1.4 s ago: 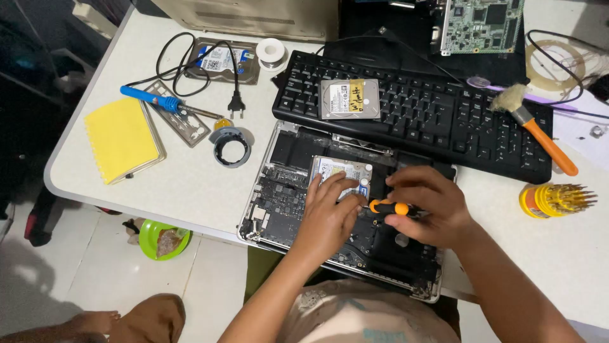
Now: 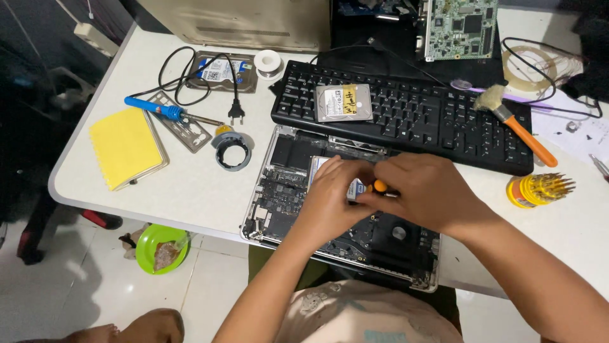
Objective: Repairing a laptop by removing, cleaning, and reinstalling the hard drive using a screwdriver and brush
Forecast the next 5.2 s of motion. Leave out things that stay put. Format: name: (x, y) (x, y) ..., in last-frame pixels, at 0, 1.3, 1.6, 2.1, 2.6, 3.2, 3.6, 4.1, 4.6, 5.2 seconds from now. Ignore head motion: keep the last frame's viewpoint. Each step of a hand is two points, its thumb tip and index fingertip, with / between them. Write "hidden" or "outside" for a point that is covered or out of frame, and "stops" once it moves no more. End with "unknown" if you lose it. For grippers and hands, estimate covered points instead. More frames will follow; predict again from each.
left hand: (371, 204)/(373, 170) (370, 195)/(375, 147) (374, 208)/(382, 150) (372, 194)/(374, 146) (378, 198)/(376, 147) (375, 203)/(368, 144) (373, 196)/(366, 143) (373, 202)/(367, 146) (348, 208)/(353, 157) (352, 204)/(355, 160)
right hand: (359, 197)/(381, 183) (376, 201)/(377, 184) (366, 194)/(389, 189) (375, 196)/(378, 185) (370, 208)/(367, 171) (366, 193)/(390, 183) (377, 199)/(363, 184) (361, 201)/(362, 178) (370, 197)/(370, 179) (375, 196)/(363, 181)

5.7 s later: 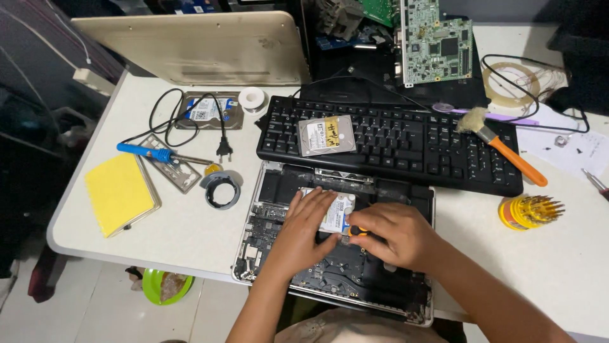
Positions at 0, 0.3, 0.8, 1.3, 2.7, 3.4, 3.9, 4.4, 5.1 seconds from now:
hard drive with white and blue label: (325, 211) (326, 209) (325, 211) (324, 211) (322, 211) (365, 146) (372, 146) stops
silver hard drive with yellow tape: (326, 135) (326, 135) (326, 135) (328, 135) (263, 213) (284, 218) (292, 221) stops
orange and black screwdriver: (355, 231) (405, 179) (402, 162) (403, 166) (328, 225) (372, 150) (397, 148) (404, 144) (415, 153)
brush with orange handle: (501, 147) (501, 147) (501, 147) (501, 147) (501, 147) (501, 147) (501, 147) (501, 147) (493, 130)
left hand: (339, 234)/(336, 195) (339, 233)/(337, 196) (337, 228)/(331, 196) (325, 168)/(313, 111) (279, 239)/(241, 203) (288, 244)/(261, 204) (295, 241)/(275, 204) stops
right hand: (353, 242)/(351, 222) (421, 168)/(424, 148) (425, 149)/(425, 146) (415, 154)/(417, 144) (320, 244)/(323, 188) (362, 171)/(372, 128) (400, 156)/(405, 132) (407, 145)/(413, 133) (482, 133)/(494, 118)

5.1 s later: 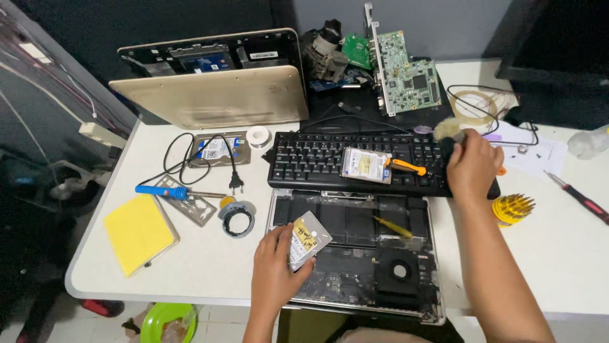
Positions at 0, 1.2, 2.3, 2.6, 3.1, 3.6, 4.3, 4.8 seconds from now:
silver hard drive with yellow tape: (306, 240) (319, 208) (325, 215) (323, 217) (324, 214) (319, 210) (311, 208) (297, 203)
brush with orange handle: (466, 144) (365, 192) (377, 188) (376, 190) (381, 180) (379, 181) (363, 182) (373, 184)
left hand: (311, 258)/(292, 224) (323, 234)/(297, 186) (317, 232)/(292, 196) (317, 232)/(290, 195) (317, 232)/(292, 194) (318, 229)/(305, 202) (312, 224)/(299, 209) (286, 215)/(280, 204)
right hand: (459, 147)/(466, 134) (375, 197)/(364, 181) (380, 194)/(375, 181) (381, 194)/(375, 183) (385, 187)/(378, 175) (385, 191)/(378, 177) (375, 195)/(364, 179) (379, 194)/(376, 181)

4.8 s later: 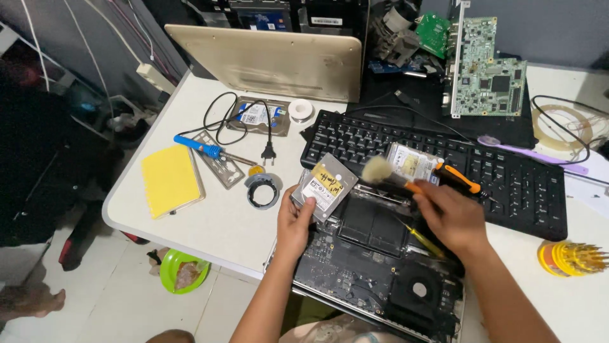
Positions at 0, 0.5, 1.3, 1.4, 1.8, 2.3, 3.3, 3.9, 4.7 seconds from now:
silver hard drive with yellow tape: (324, 187) (325, 188) (327, 196) (328, 198) (340, 210) (339, 209) (331, 197) (332, 196) (336, 204)
brush with orange handle: (411, 187) (390, 205) (408, 200) (405, 200) (437, 176) (470, 158) (480, 158) stops
small yellow screwdriver: (422, 239) (422, 239) (422, 239) (422, 239) (422, 239) (422, 239) (393, 215) (399, 213) (435, 248)
left hand: (310, 197)/(307, 184) (310, 199)/(308, 186) (309, 205)/(308, 194) (311, 206)/(311, 195) (319, 212)/(320, 201) (320, 212)/(322, 200) (312, 203)/(310, 190) (316, 210)/(310, 189) (336, 226)/(322, 202)
right hand: (415, 198)/(416, 184) (398, 214)/(395, 199) (415, 209)/(415, 195) (409, 209)/(411, 194) (442, 185)/(444, 173) (479, 182)/(482, 159) (387, 220)/(382, 203) (393, 216)/(387, 209) (457, 184)/(461, 168)

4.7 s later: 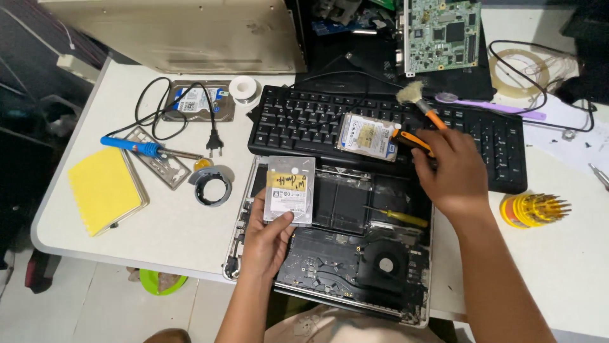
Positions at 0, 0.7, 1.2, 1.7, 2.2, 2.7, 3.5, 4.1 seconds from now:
silver hard drive with yellow tape: (289, 191) (326, 222) (328, 218) (328, 216) (328, 217) (327, 217) (326, 222) (324, 222)
orange and black screwdriver: (416, 142) (406, 162) (381, 168) (377, 168) (374, 170) (364, 172) (365, 176) (357, 187)
left hand: (291, 216)/(275, 191) (314, 226)/(317, 204) (313, 219)/(311, 202) (313, 219)/(312, 203) (313, 220)/(313, 204) (314, 221)/(313, 204) (315, 220)/(312, 204) (316, 213)/(312, 200)
right hand: (416, 151)/(418, 133) (398, 167)/(425, 142) (370, 177)/(408, 143) (367, 180)/(391, 147) (366, 181)/(389, 148) (363, 187)/(374, 151) (372, 171)/(378, 146) (368, 175)/(361, 153)

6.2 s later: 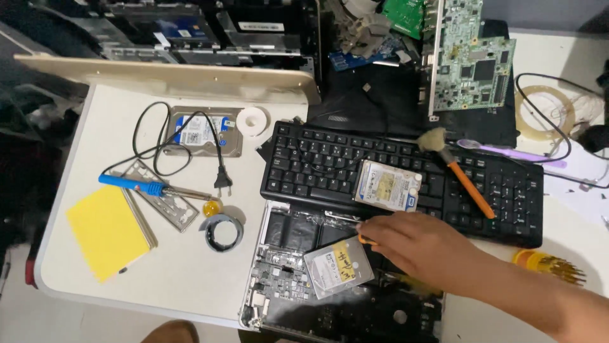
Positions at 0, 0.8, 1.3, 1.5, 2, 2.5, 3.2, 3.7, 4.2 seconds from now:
silver hard drive with yellow tape: (338, 267) (339, 274) (340, 275) (340, 275) (342, 279) (344, 276) stops
orange and black screwdriver: (367, 238) (375, 235) (375, 247) (379, 246) (378, 251) (372, 255) (375, 251) (379, 252) (379, 258)
right hand: (377, 249)/(362, 231) (380, 246)/(380, 220) (382, 256)/(377, 238) (386, 255)/(381, 240) (389, 261)/(381, 243) (378, 255)/(367, 242) (383, 256)/(369, 241) (383, 255)/(373, 240) (385, 257)/(373, 247)

